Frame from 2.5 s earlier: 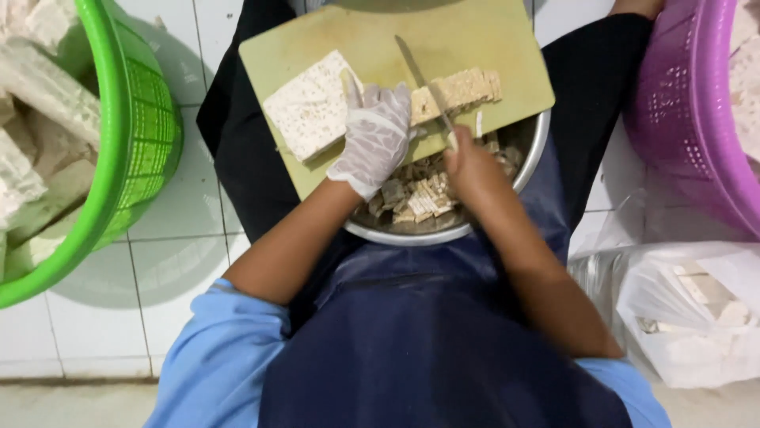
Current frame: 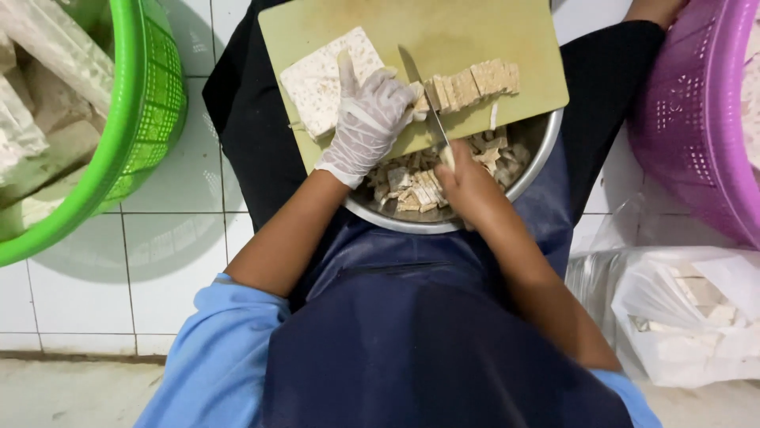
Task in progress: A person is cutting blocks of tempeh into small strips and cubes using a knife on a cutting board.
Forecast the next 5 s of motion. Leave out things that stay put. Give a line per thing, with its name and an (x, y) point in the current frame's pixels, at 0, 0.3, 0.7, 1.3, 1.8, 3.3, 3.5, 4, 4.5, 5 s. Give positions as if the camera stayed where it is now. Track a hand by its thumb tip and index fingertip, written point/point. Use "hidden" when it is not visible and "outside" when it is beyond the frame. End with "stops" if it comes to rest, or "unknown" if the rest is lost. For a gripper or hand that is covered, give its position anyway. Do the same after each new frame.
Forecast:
kitchen knife with cream handle: (433, 117) (504, 173) (534, 110) (503, 135) (461, 99) (443, 87) (439, 95) (441, 100) (432, 108) (434, 100)
white tempeh block: (325, 81) (325, 81) (325, 81) (364, 71) (419, 103) (420, 101) (418, 105) (418, 100) (412, 108) (412, 111)
bunch of tan tempeh slices: (465, 87) (479, 80) (493, 89) (441, 169) hidden hidden hidden hidden hidden hidden
left hand: (415, 103)/(408, 94) (450, 102)/(449, 58) (512, 99)/(498, 100) (379, 116)/(344, 20) (442, 140)/(420, 65) (428, 139)/(409, 70) (427, 137)/(408, 70) (425, 148)/(409, 84) (426, 146)/(401, 81) (427, 142)/(402, 77)
right hand: (442, 165)/(449, 143) (536, 221)/(530, 198) (553, 160)/(550, 137) (532, 186)/(531, 159) (478, 156)/(484, 130) (461, 144)/(468, 122) (452, 148)/(457, 126) (446, 151)/(458, 134) (455, 162)/(460, 137) (452, 153)/(458, 136)

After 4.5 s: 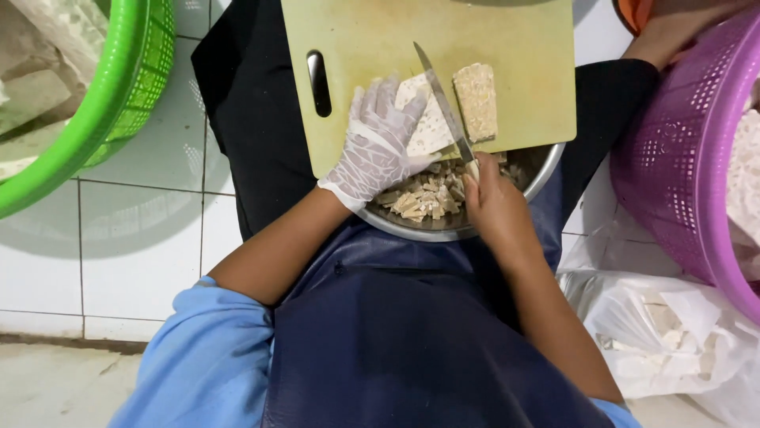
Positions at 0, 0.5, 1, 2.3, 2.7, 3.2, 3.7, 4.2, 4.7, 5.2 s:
kitchen knife with cream handle: (452, 122) (454, 114) (453, 113) (444, 115) (440, 108) (439, 121) (437, 113) (426, 116) (545, 110) (556, 137)
white tempeh block: (423, 115) (422, 113) (418, 113) (413, 114) (409, 116) (408, 116) (405, 115) (403, 114) (348, 56) (364, 78)
bunch of tan tempeh slices: (476, 103) (476, 103) (476, 103) (476, 103) (476, 103) (476, 103) (476, 103) (476, 103) (463, 95) (445, 110)
left hand: (438, 159)/(424, 90) (439, 154)/(426, 86) (434, 155)/(422, 86) (423, 153)/(412, 85) (417, 156)/(408, 86) (419, 154)/(404, 87) (416, 156)/(407, 91) (415, 154)/(396, 90) (428, 127)/(483, 36) (423, 124)/(484, 88)
right hand: (468, 180)/(476, 156) (466, 171)/(472, 154) (467, 170)/(473, 150) (458, 173)/(465, 154) (451, 153)/(454, 144) (455, 181)/(464, 158) (447, 162)/(454, 145) (434, 170)/(443, 158) (524, 161)/(531, 144) (539, 176)/(542, 163)

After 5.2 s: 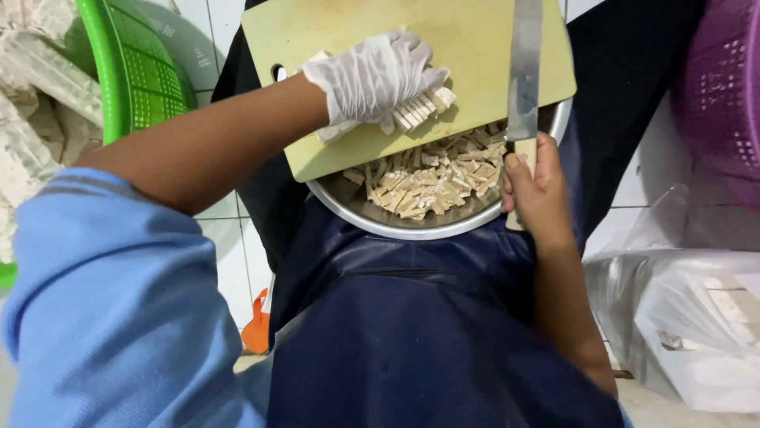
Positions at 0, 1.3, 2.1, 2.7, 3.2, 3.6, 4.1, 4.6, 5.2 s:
kitchen knife with cream handle: (522, 107) (498, 87) (465, 92) (444, 69) (436, 78) (435, 78) (427, 81) (420, 83) (405, 80)
bunch of tan tempeh slices: (418, 102) (431, 59) (434, 71) (442, 71) (445, 80) stops
left hand: (388, 124)/(444, 71) (444, 102)/(426, 32) (423, 114)/(412, 23) (418, 105)/(413, 78) (426, 113)/(411, 87) (417, 118)/(392, 86) (429, 116)/(395, 94) (423, 115)/(386, 82) (418, 117)/(379, 84)
right hand: (510, 154)/(516, 139) (489, 152)/(505, 120) (471, 156)/(482, 126) (456, 135)/(468, 118) (449, 146)/(461, 127) (450, 147)/(461, 122) (435, 144)/(444, 126) (429, 147)/(442, 127) (417, 145)/(428, 125)

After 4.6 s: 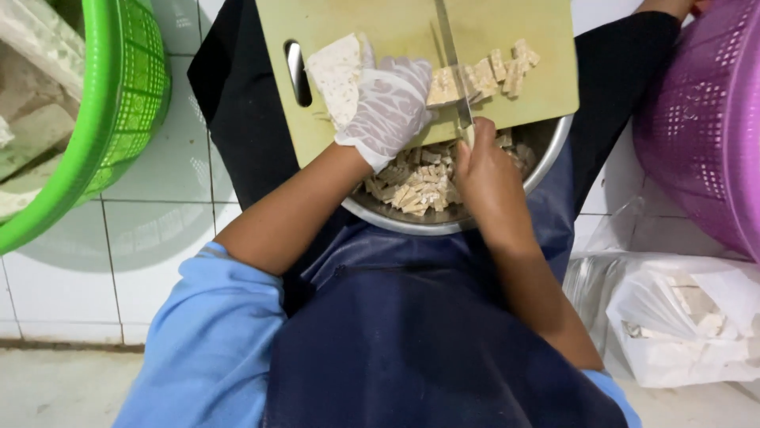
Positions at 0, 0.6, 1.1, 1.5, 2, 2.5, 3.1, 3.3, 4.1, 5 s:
kitchen knife with cream handle: (457, 81) (444, 75) (445, 80) (427, 96) (427, 80) (420, 92) (404, 102) (424, 144) (519, 160) (490, 218)
bunch of tan tempeh slices: (461, 81) (461, 78) (461, 78) (458, 81) (460, 80) (461, 77) (459, 77) (461, 86) (466, 161) (448, 176)
left hand: (443, 113)/(410, 76) (438, 114)/(402, 76) (429, 112)/(400, 76) (421, 107)/(408, 61) (413, 111)/(404, 90) (404, 111)/(398, 95) (402, 108)/(397, 95) (406, 110)/(396, 91) (454, 194)/(462, 154) (412, 204)/(402, 204)
right hand: (459, 145)/(472, 127) (449, 142)/(458, 123) (455, 150)/(464, 127) (431, 146)/(442, 128) (432, 148)/(443, 131) (435, 158)/(443, 136) (412, 154)/(423, 134) (432, 192)/(440, 168) (544, 209)/(545, 179) (536, 236)/(515, 214)

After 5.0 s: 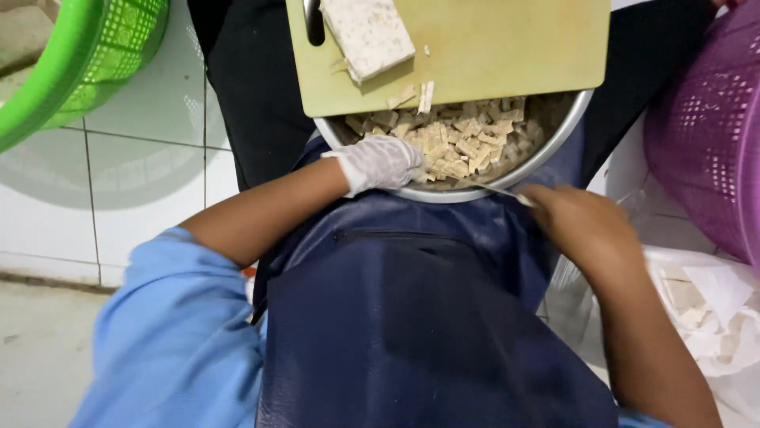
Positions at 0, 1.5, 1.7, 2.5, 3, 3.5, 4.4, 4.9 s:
kitchen knife with cream handle: (496, 190) (521, 88) (498, 58) (472, 74) (464, 60) (462, 59) (453, 63) (450, 59)
white tempeh block: (368, 33) (404, 26) (445, 52) (441, 62) (443, 55) (434, 55) (430, 63) (429, 60)
left hand: (417, 171)/(406, 170) (423, 62)/outside (456, 104)/outside (444, 98)/(438, 15) (439, 108)/(434, 21) (438, 112)/(427, 31) (437, 111)/(421, 27) (436, 112)/(412, 32)
right hand: (542, 212)/(522, 189) (527, 150)/(531, 124) (503, 125)/(515, 99) (478, 132)/(489, 112) (465, 123)/(474, 99) (473, 129)/(480, 102) (464, 129)/(473, 107) (463, 124)/(473, 100)

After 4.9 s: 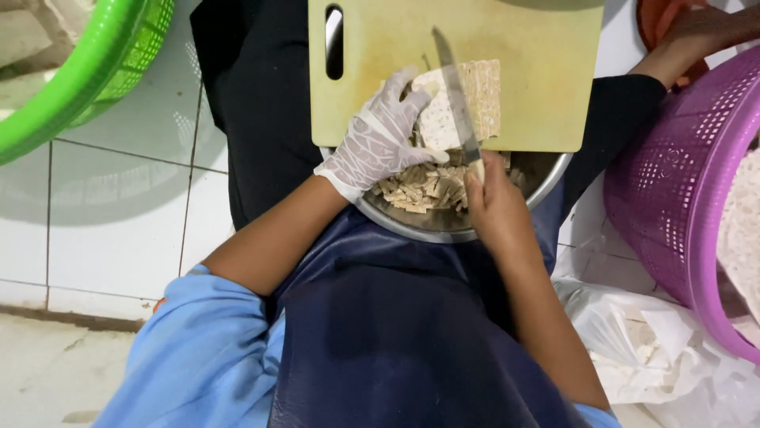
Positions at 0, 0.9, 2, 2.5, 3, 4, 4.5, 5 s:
kitchen knife with cream handle: (462, 117) (451, 116) (441, 111) (517, 122) (593, 178) (543, 149) (564, 139) (551, 136)
white tempeh block: (438, 111) (432, 106) (426, 114) (425, 83) (470, 90) stops
bunch of tan tempeh slices: (482, 99) (482, 99) (482, 99) (482, 99) (486, 119) (472, 142) (507, 103) (504, 111)
left hand: (445, 162)/(430, 88) (444, 159)/(427, 85) (440, 155)/(426, 80) (430, 130)/(426, 46) (483, 116)/(536, 90) (455, 166)/(474, 131) (497, 146)/(520, 69) (505, 132)/(497, 86)
right hand: (471, 176)/(479, 154) (456, 178)/(468, 159) (449, 169)/(455, 151) (504, 172)/(512, 151) (566, 212)/(575, 196) (526, 198)/(536, 175) (544, 191)/(557, 167) (534, 188)/(545, 165)

